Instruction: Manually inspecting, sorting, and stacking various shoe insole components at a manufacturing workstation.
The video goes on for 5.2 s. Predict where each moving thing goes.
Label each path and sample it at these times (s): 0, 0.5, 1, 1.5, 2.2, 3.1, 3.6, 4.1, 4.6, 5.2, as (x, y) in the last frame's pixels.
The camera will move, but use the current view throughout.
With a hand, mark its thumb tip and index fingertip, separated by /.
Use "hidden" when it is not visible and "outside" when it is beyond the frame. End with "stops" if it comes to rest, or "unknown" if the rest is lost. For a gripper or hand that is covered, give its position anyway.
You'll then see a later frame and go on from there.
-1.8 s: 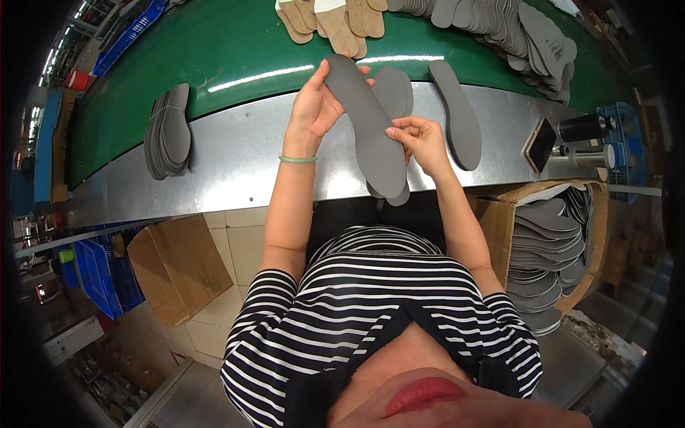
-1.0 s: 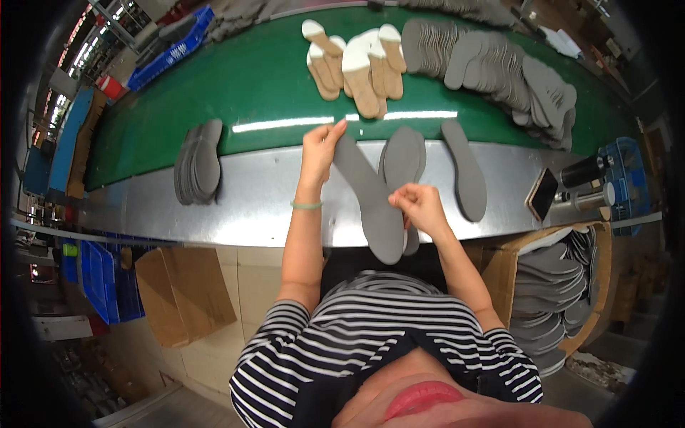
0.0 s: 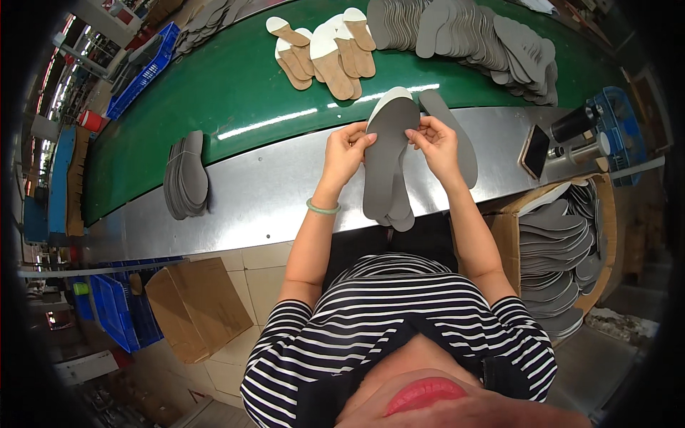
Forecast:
grey-topped insole: (385, 153) (383, 161) (390, 160) (388, 165) (384, 153) (336, 132) (307, 177) (321, 184) (364, 163) (376, 95)
stack of grey insoles: (401, 193) (401, 193) (401, 193) (401, 193) (383, 175) (343, 122) (309, 171) (321, 178) (362, 151) (379, 97)
left hand: (375, 136)/(375, 128) (370, 142)/(373, 135) (378, 138)/(381, 133) (383, 127)/(371, 116) (361, 159)/(344, 149) (318, 130)/(313, 121) (236, 151)/(266, 153) (250, 141)/(286, 146) (335, 164)/(354, 150) (341, 172)/(337, 157)
right hand: (406, 133)/(408, 124) (405, 139)/(408, 130) (399, 123)/(404, 123) (390, 171)/(396, 160) (387, 166)/(401, 142) (363, 161)/(366, 135) (345, 204)/(340, 178) (356, 206)/(349, 181) (368, 177)/(373, 155) (398, 138)/(403, 118)

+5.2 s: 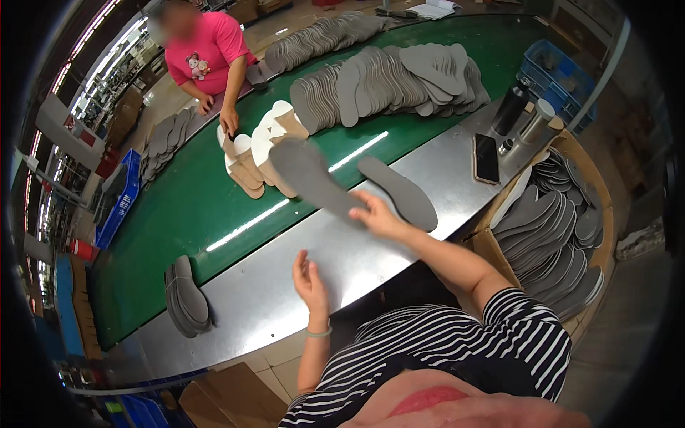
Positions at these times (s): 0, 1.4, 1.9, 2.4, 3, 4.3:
grey-topped insole: (316, 184) (397, 71) stops
stack of grey insoles: (318, 186) (404, 70) stops
bunch of tan insole boards with white toes: (242, 168) (242, 168) (242, 169) (250, 156) (157, 170) (263, 232)
tan insole board with white toe: hidden hidden hidden hidden (180, 150) (321, 252)
left hand: (312, 263)/(304, 251) (281, 229)/(261, 223) (250, 169)/(238, 182) (255, 157)/(243, 158) (163, 178)/(152, 185) (270, 261)/(260, 246)
right hand: (349, 214)/(348, 193) (354, 153)/(367, 122) (326, 193)/(338, 167) (322, 197)/(335, 168) (325, 194)/(336, 169) (333, 225)/(332, 203)

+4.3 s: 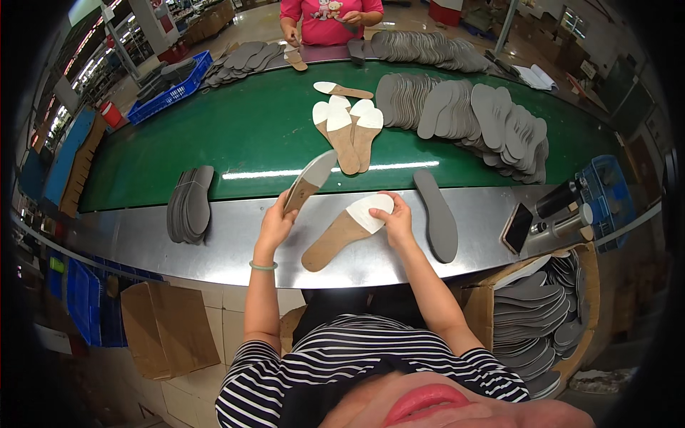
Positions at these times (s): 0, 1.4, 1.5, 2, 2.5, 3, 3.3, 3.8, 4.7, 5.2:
bunch of tan insole boards with white toes: (308, 183) (272, 231) (271, 231) (268, 236) (263, 234) stops
tan insole board with white toe: (346, 229) (273, 227) (273, 228) (268, 226) (261, 201) (352, 246) (351, 249) (350, 251) (359, 257) (359, 259)
grey foam insole: (438, 215) (438, 215) (438, 215) (438, 215) (438, 210) (433, 209) (434, 210) (481, 221) (368, 246) (367, 246)
left hand: (297, 211)/(295, 194) (278, 208)/(263, 175) (274, 209)/(259, 176) (279, 216)/(265, 203) (273, 196)/(246, 172) (332, 214)/(331, 206) (331, 220)/(329, 214) (330, 223)/(329, 216) (334, 186)/(374, 192) (336, 188)/(377, 194)
right hand: (370, 211)/(379, 192) (417, 198)/(426, 184) (425, 204)/(436, 189) (430, 201)/(442, 190) (435, 203)/(438, 194) (428, 202)/(436, 205) (424, 193)/(437, 196) (483, 210)/(488, 202) (375, 221)/(368, 224) (376, 220)/(370, 225)

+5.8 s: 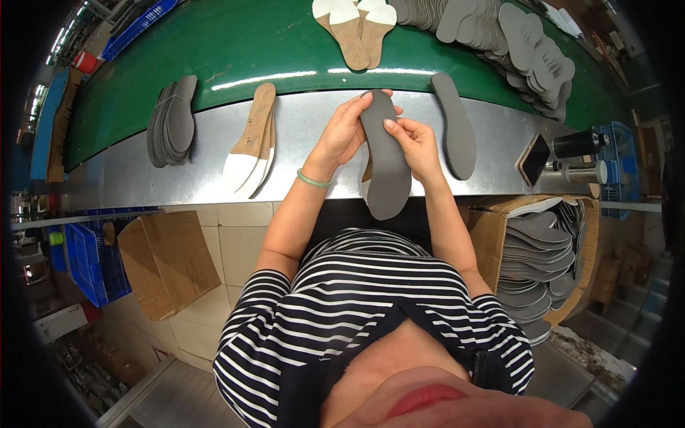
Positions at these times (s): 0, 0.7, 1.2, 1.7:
tan insole board with white toe: (368, 168) (362, 143) (361, 143) (382, 128)
grey foam insole: (386, 154) (362, 143) (361, 143) (359, 156)
right hand: (387, 123)/(380, 128) (380, 150)/(383, 145) (380, 149)/(382, 149) (379, 151)/(385, 128)

